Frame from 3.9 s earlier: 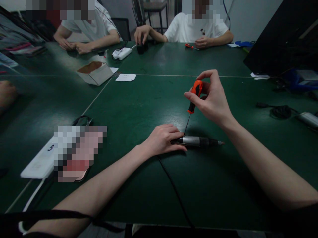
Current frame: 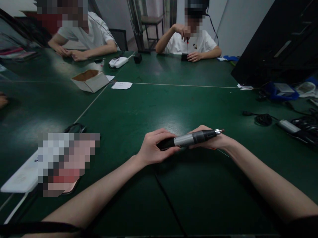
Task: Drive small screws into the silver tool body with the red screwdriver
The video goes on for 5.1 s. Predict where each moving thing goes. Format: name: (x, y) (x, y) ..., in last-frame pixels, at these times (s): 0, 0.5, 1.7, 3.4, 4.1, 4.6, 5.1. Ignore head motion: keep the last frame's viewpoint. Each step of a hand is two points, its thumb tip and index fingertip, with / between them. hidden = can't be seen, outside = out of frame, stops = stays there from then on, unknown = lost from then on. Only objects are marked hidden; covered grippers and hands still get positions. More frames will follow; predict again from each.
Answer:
red and black screwdriver: (215, 149) (202, 133) hidden outside (222, 151) hidden hidden
silver and black corded tool body: (188, 139) (189, 144) (190, 155) (316, 165) (316, 169) stops
left hand: (179, 149)/(177, 140) (181, 155)/(180, 144) (181, 169)/(179, 148) (170, 135)/(173, 140) (172, 138)/(172, 141) (179, 147)/(185, 146) (181, 146)/(183, 147)
right hand: (189, 150)/(186, 146) (189, 138)/(186, 141) (196, 158)/(193, 151) (274, 159)/(270, 154) (189, 144)/(187, 146) (185, 147)/(181, 146) (187, 145)/(182, 143)

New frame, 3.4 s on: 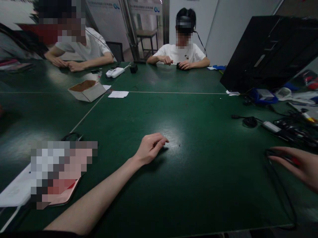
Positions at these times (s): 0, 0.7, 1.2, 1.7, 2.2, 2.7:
red and black screwdriver: (296, 161) (215, 153) hidden hidden hidden hidden
silver and black corded tool body: (291, 159) (283, 161) stops
left hand: (166, 140)/(169, 145) (168, 143)/(168, 146) (175, 151)/(180, 149) (176, 150)/(178, 151) stops
right hand: (260, 157)/(257, 153) (184, 148)/(182, 150) (180, 151)/(176, 150) stops

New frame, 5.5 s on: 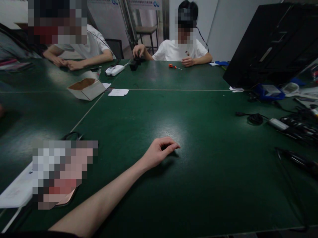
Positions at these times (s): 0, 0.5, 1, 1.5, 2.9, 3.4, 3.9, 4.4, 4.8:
red and black screwdriver: hidden hidden hidden (250, 167) (187, 144) (179, 123) (173, 138) (174, 139) (174, 141)
silver and black corded tool body: (304, 163) (304, 163) (284, 160) (198, 159) (167, 161) stops
left hand: (178, 145)/(179, 150) (178, 146)/(180, 150) (178, 145)/(179, 150) (172, 141)/(174, 142) (168, 167)/(168, 158) (167, 168)/(166, 159) (166, 164)/(167, 158) (166, 163)/(165, 160) (166, 163)/(162, 163)

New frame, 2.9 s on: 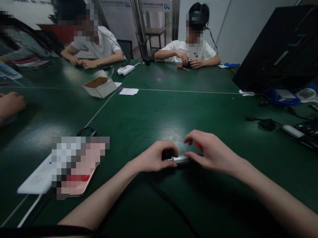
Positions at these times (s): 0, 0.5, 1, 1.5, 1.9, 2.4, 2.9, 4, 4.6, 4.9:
red and black screwdriver: (198, 145) (196, 124) (189, 138) (189, 139) (189, 141) (187, 143) (184, 146) (183, 146) (187, 140) (185, 138)
left hand: (178, 167)/(177, 158) (177, 168)/(176, 158) (176, 164)/(176, 158) (176, 163)/(175, 160) (176, 163)/(172, 162) (177, 166)/(174, 163) (177, 166)/(173, 163) (177, 163)/(178, 160) (178, 157)/(181, 159) (179, 157)/(181, 160)
right hand: (189, 153)/(187, 145) (187, 126)/(199, 110) (180, 145)/(187, 131) (178, 149)/(183, 136) (177, 152)/(182, 138) (175, 157)/(179, 139) (181, 154)/(174, 141) (182, 154)/(171, 142) (182, 147)/(177, 136) (185, 146)/(176, 132)

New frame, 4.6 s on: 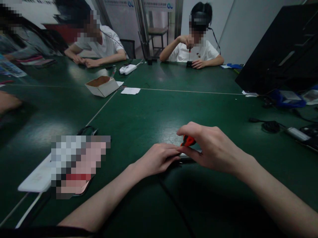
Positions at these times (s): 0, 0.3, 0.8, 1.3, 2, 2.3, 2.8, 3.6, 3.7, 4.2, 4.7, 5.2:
left hand: (179, 158)/(182, 160) (180, 159)/(181, 161) (181, 157)/(185, 155) (180, 155)/(184, 154) (181, 156)/(182, 153) stops
right hand: (183, 148)/(178, 137) (186, 147)/(177, 134) (190, 149)/(181, 139) (186, 149)/(181, 140) (189, 146)/(182, 134) (189, 146)/(183, 135) (194, 146)/(180, 134) (191, 146)/(179, 135) (190, 147)/(179, 135) (189, 149)/(178, 136) (187, 145)/(182, 136) (189, 143)/(182, 130)

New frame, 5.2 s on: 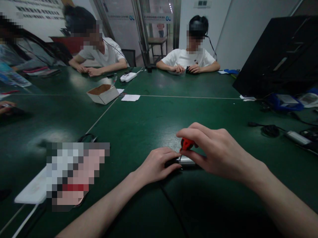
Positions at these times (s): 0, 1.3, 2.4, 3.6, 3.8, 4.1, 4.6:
red and black screwdriver: (186, 145) (188, 146) (189, 148) (190, 149) (191, 146) (190, 150) (188, 148)
right hand: (187, 151)/(179, 138) (190, 151)/(182, 142) (189, 155)/(186, 147) (186, 154)/(189, 149) (189, 153)/(184, 145) (183, 154)/(189, 147) (183, 153)/(182, 142)

